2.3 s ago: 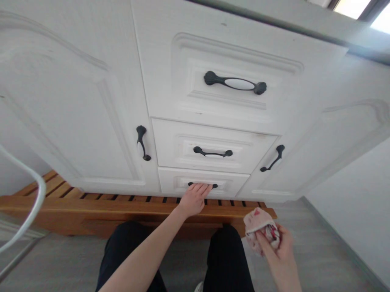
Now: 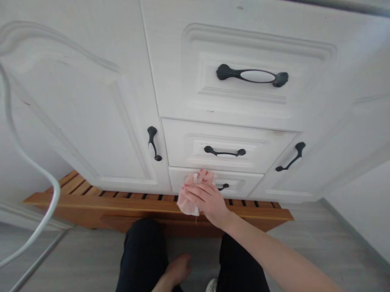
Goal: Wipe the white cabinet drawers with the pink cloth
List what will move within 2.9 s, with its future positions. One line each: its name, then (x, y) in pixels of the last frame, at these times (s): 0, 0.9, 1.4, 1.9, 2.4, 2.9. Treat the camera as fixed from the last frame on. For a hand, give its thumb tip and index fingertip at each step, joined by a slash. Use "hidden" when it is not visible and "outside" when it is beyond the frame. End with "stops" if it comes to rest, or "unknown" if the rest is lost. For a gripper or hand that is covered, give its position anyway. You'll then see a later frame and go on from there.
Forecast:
pink patterned cloth: (194, 192) (180, 192) (225, 198) (245, 189) (229, 226) (224, 245)
right hand: (195, 197)/(185, 191) (179, 196)/(169, 192) (223, 201)/(213, 197) (245, 194)/(236, 188) (233, 228)/(230, 216) (235, 260)/(223, 241)

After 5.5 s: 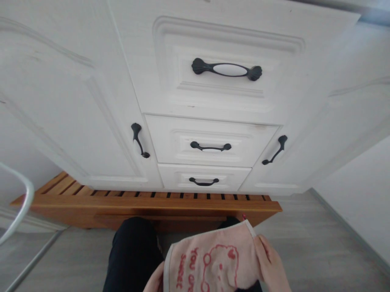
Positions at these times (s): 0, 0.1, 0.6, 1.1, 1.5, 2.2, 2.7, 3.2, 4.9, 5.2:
pink patterned cloth: (212, 261) (212, 263) (206, 260) (194, 247) (188, 239) (197, 252) (204, 269) (203, 268) (166, 254) (167, 252)
left hand: (169, 253)/(175, 253) (169, 258)/(176, 259) (175, 255)/(179, 248) (171, 242)/(169, 233) (189, 244)/(187, 236) (179, 241)/(176, 234) (190, 254)/(201, 249) (193, 265)/(197, 251) (165, 258)/(164, 259) (168, 255)/(167, 257)
right hand: (254, 239)/(252, 250) (253, 239)/(253, 250) (247, 237)/(249, 247) (219, 225)/(221, 237) (186, 251)/(188, 251) (204, 262)/(197, 237) (223, 254)/(214, 222) (218, 259)/(211, 244) (264, 219)/(265, 216) (236, 243)/(239, 236)

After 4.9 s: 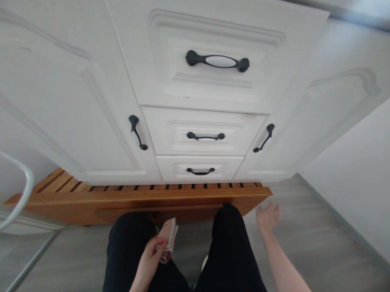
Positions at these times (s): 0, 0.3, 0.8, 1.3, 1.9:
pink patterned cloth: (168, 238) (168, 237) (174, 236) stops
left hand: (167, 241)/(166, 244) (169, 239)/(169, 241) (174, 236)/(173, 240) stops
right hand: (255, 202)/(257, 200) (231, 225)/(234, 219) (234, 222)/(235, 227) (233, 226)/(233, 222) (245, 226)/(242, 231)

